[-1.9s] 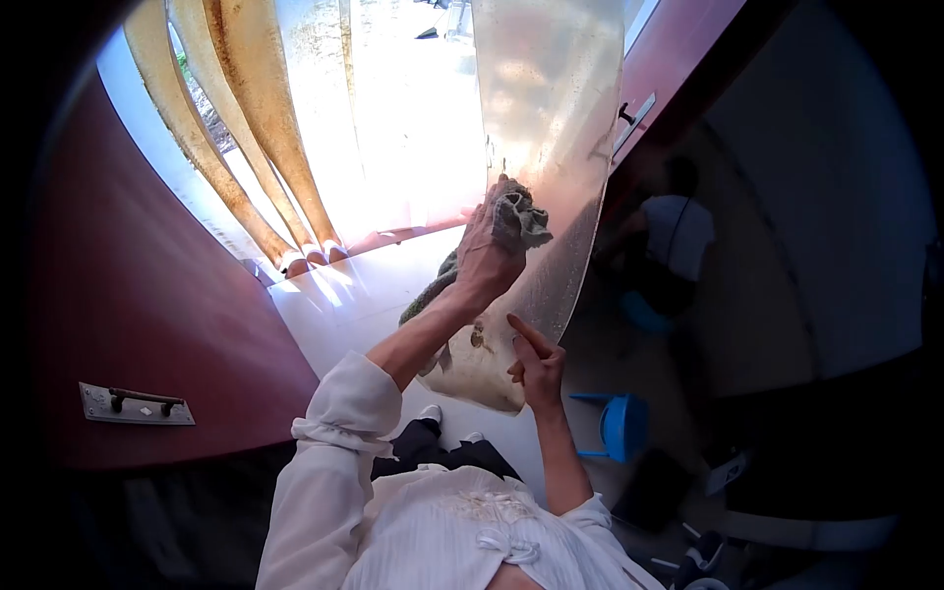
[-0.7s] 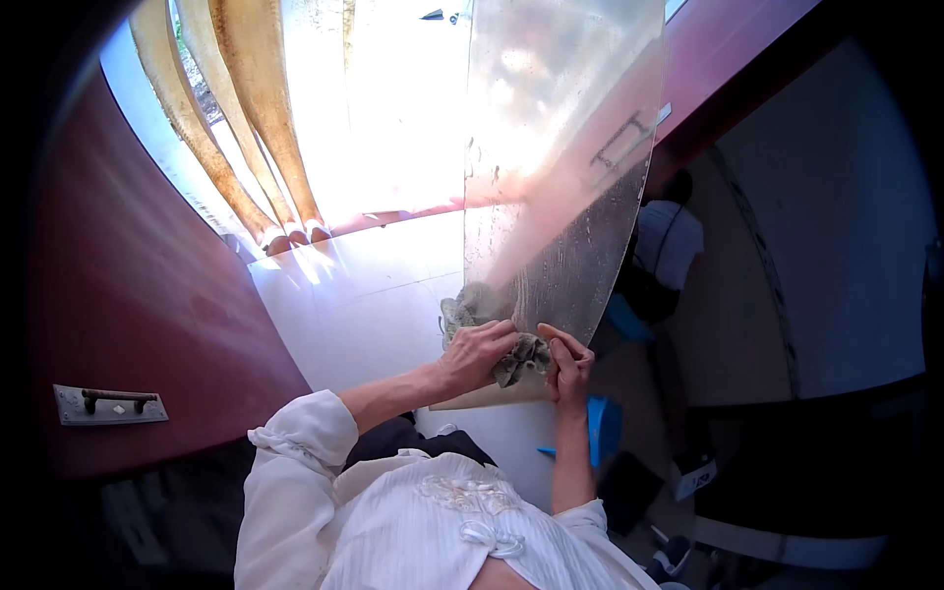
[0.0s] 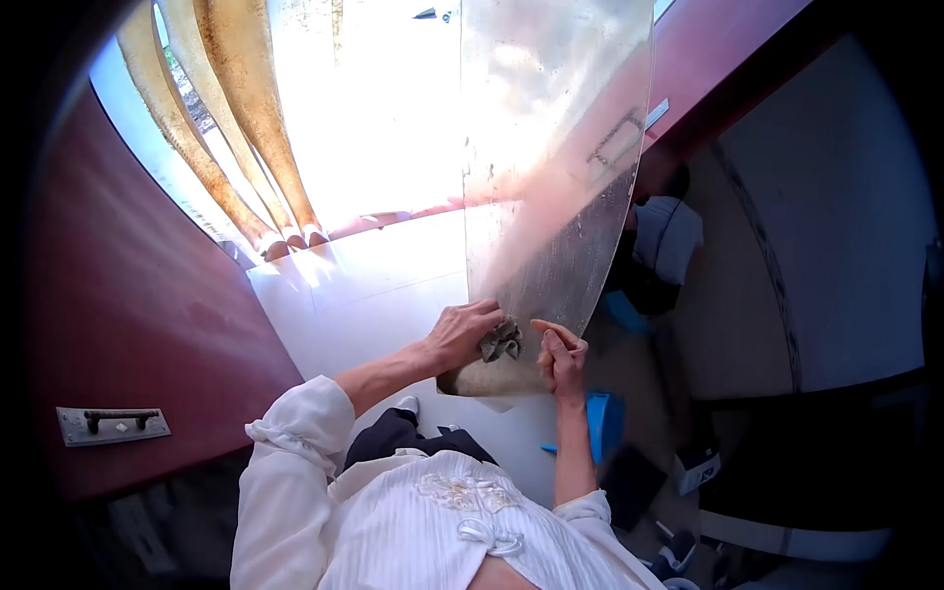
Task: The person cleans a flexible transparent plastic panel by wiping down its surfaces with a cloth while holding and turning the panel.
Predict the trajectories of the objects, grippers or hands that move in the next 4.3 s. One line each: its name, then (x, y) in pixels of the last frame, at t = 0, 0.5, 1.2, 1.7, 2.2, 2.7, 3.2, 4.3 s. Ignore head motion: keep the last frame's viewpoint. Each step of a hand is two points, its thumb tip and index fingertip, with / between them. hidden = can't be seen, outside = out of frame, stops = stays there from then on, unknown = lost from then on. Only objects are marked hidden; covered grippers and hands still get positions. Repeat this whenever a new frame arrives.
gray-green cleaning cloth: (499, 339) (493, 328) (551, 173) (554, 144) (548, 172) (406, 236) (542, 202) (500, 183)
flexible transparent plastic panel: (549, 199) (546, 188) (531, 179) (516, 186) (521, 186) (505, 160) (497, 151) (475, 154)
left hand: (488, 339)/(497, 317) (479, 327)/(492, 305) (544, 179)/(553, 160) (548, 149)/(548, 134) (537, 178)/(543, 162) (441, 198)/(438, 200) (558, 177)/(567, 190) (515, 173)/(527, 183)
right hand: (548, 333)/(537, 324) (546, 327)/(535, 320) (521, 338)/(510, 331) (514, 341)/(500, 336) (514, 346)/(501, 340) (532, 357)/(518, 360) (521, 360)/(512, 371) (508, 332)/(501, 346)

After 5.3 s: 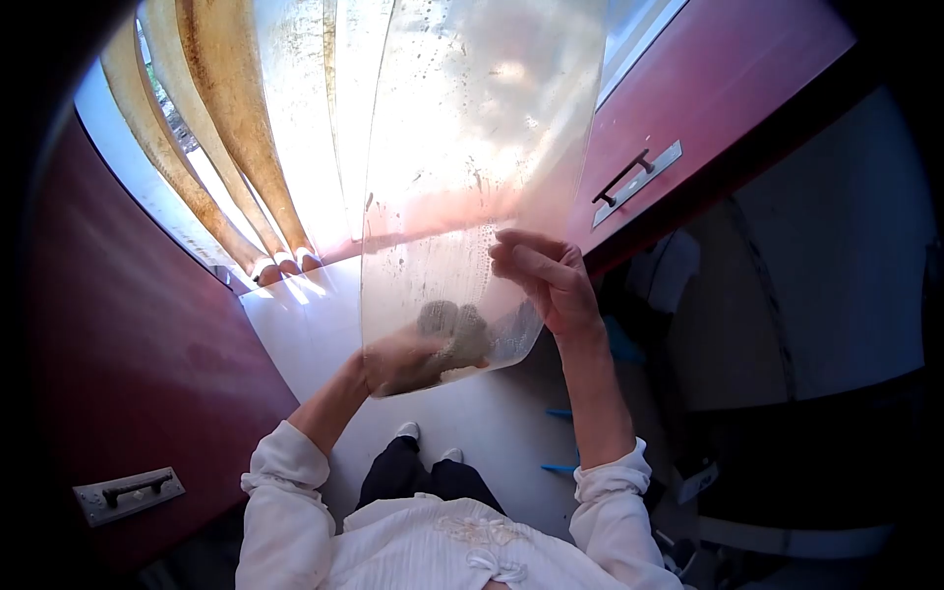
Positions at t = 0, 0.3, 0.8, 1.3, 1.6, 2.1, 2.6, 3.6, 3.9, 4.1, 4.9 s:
gray-green cleaning cloth: (447, 336) (444, 338) (444, 338) (397, 248) (448, 372) (510, 492) (592, 446) (427, 436) (466, 488) (479, 412) (503, 427)
flexible transparent plastic panel: (469, 192) (471, 196) (451, 180) (445, 237) (456, 260) (495, 361) (521, 390) (532, 377) (507, 395) (516, 424) (529, 396)
left hand: (459, 350)/(478, 341) (452, 343)/(476, 333) (461, 339)/(479, 339) (399, 229)/(441, 214) (458, 379)/(474, 365) (517, 500)/(524, 488) (592, 450)/(593, 439) (461, 426)/(451, 409) (565, 461)/(581, 460) (578, 398)/(591, 391) (564, 412)/(578, 405)
right hand: (520, 252)/(503, 235) (511, 255)/(512, 260) (488, 205)/(515, 207) (445, 384)/(441, 381) (456, 401)/(462, 403) (525, 460)/(534, 469) (557, 502)/(551, 515) (535, 508)/(542, 491) (513, 529)/(515, 509) (531, 527)/(534, 509) (534, 513)/(533, 496)

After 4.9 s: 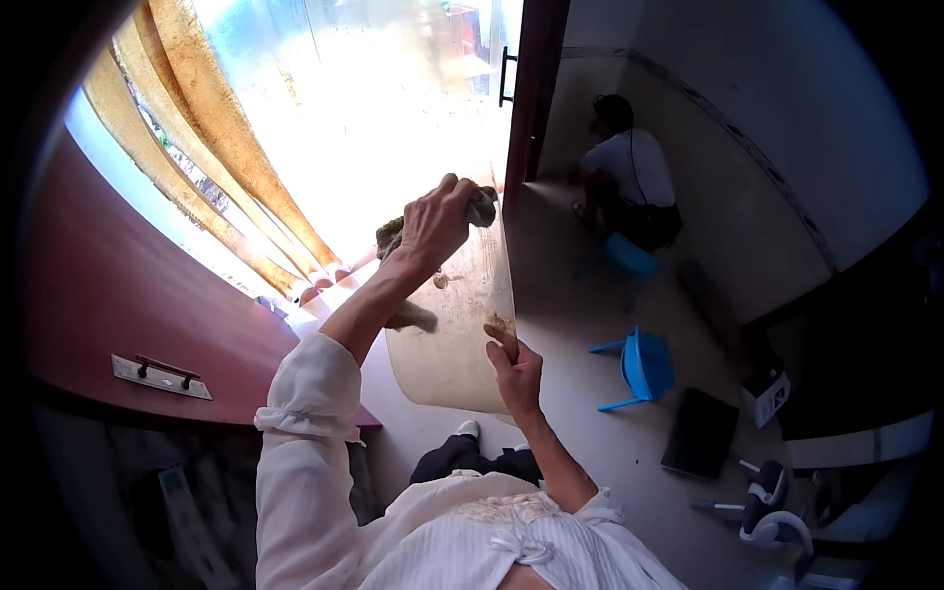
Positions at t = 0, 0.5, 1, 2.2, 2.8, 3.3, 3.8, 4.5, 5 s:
gray-green cleaning cloth: (413, 236) (412, 221) (389, 267) (464, 347) (477, 312) (489, 270) (485, 231) (502, 330) (481, 363)
flexible transparent plastic panel: (435, 214) (427, 229) (424, 208) (425, 236) (426, 202) (422, 189) (429, 174) (443, 223) (450, 233)
left hand: (466, 217)/(473, 205) (466, 206)/(476, 193) (478, 238)/(490, 228) (465, 358)/(483, 329) (483, 283)/(495, 285) (488, 238)/(519, 245) (476, 206)/(509, 206) (510, 337)/(534, 324) (473, 332)/(483, 336)
right hand: (491, 346)/(488, 330) (490, 346)/(488, 331) (493, 351)/(490, 338) (505, 355)/(499, 354) (528, 361)/(533, 390) (524, 368)/(524, 392) (525, 356)/(526, 380) (522, 353)/(525, 375) (536, 369)/(538, 401)

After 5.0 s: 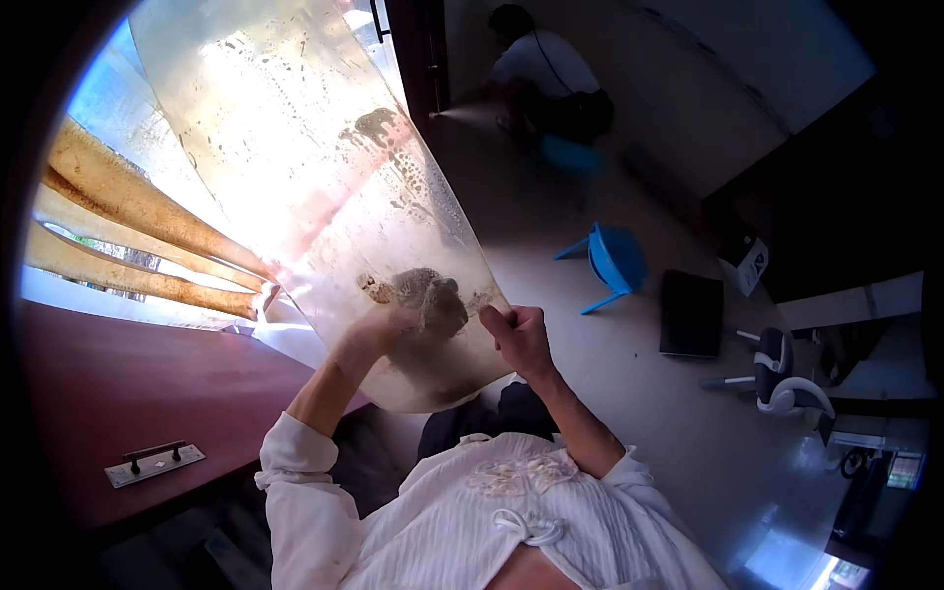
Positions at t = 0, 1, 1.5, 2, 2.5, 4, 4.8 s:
gray-green cleaning cloth: (431, 317) (417, 291) (413, 342) (291, 318) (421, 331) (278, 251) (305, 313)
flexible transparent plastic panel: (339, 199) (340, 214) (328, 212) (342, 225) (366, 218) (365, 172) (364, 169)
left hand: (412, 288)/(423, 289) (417, 279)/(427, 259) (433, 345)/(440, 330) (306, 304)/(291, 302) (440, 337)/(441, 307) (260, 215)/(279, 219) (309, 287)/(314, 308)
right hand: (481, 312)/(496, 343) (475, 298)/(488, 332) (469, 299)/(472, 303) (477, 310)/(466, 302) (462, 320)/(453, 304) (460, 270)/(453, 269) (463, 276)/(456, 277)

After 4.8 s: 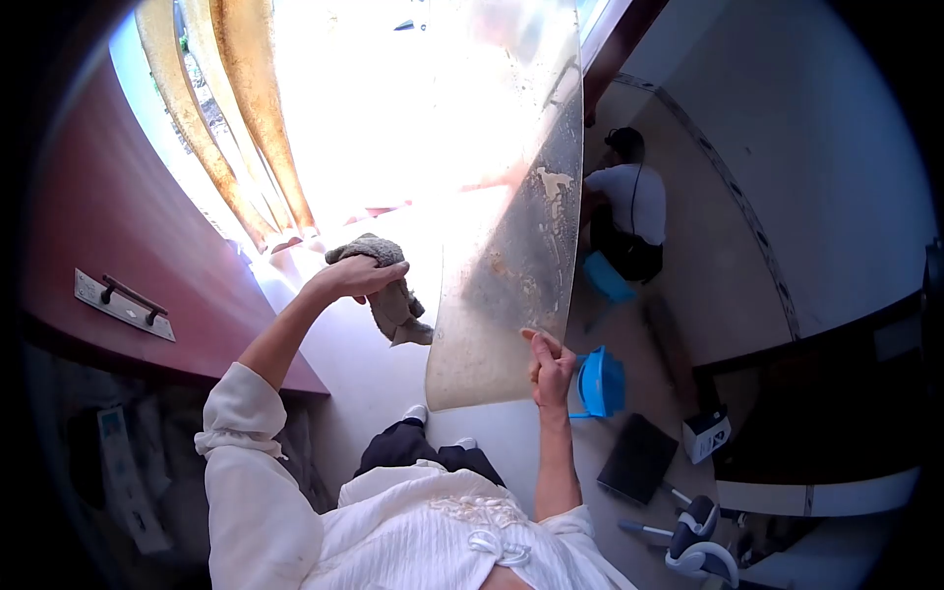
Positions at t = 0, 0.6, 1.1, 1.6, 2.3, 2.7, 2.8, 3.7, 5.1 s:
gray-green cleaning cloth: (383, 285) (446, 282) (444, 290) (466, 283) (455, 242) (447, 304) (441, 309) (441, 295) (450, 329)
flexible transparent plastic panel: (510, 206) (519, 203) (531, 214) (528, 206) (518, 213) (497, 222) (492, 216) (494, 215) (505, 195)
left hand: (409, 266)/(390, 285) (484, 320)/(480, 285) (475, 299)/(473, 282) (482, 259)/(489, 252) (462, 222)/(478, 226) (461, 282)/(464, 288) (462, 288)/(465, 298) (469, 318)/(470, 315) (456, 303)/(462, 304)
right hand: (537, 336)/(527, 334) (533, 351)/(520, 353) (558, 346)/(542, 347) (559, 341)/(547, 343) (539, 337)/(528, 345) (535, 334)/(524, 340) (534, 332)/(524, 339) (533, 330)/(523, 336) (529, 333)/(521, 344)

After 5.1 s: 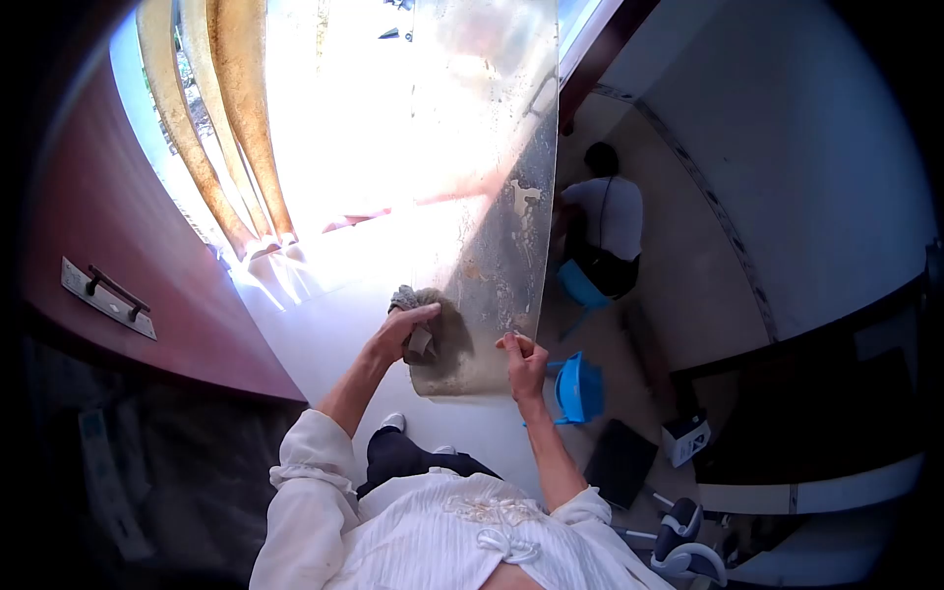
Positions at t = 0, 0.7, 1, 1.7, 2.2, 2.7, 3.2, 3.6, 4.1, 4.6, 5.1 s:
gray-green cleaning cloth: (429, 330) (412, 315) (410, 354) (414, 276) (397, 358) (351, 288) (417, 279) (424, 284) (442, 279) (436, 351) (430, 271)
flexible transparent plastic panel: (484, 199) (467, 227) (474, 216) (479, 227) (478, 221) (472, 216) (475, 200) (486, 189) (489, 224) (493, 202) (485, 217)
left hand: (435, 305)/(440, 306) (436, 294)/(441, 308) (444, 340)/(443, 347) (447, 282)/(451, 286) (430, 352)/(407, 335) (350, 293)/(359, 285) (390, 243)/(413, 237) (438, 291)/(422, 267) (458, 264)/(458, 258) (448, 345)/(446, 339) (441, 265)/(446, 265)
right hand: (507, 335)/(499, 345) (505, 335)/(497, 347) (507, 334)/(499, 346) (506, 338)/(497, 350) (505, 332)/(496, 342) (501, 339)/(493, 349) (504, 341)/(493, 352) (504, 353)/(491, 362) (523, 346)/(510, 357) (523, 336)/(513, 347) (519, 339)/(508, 353)

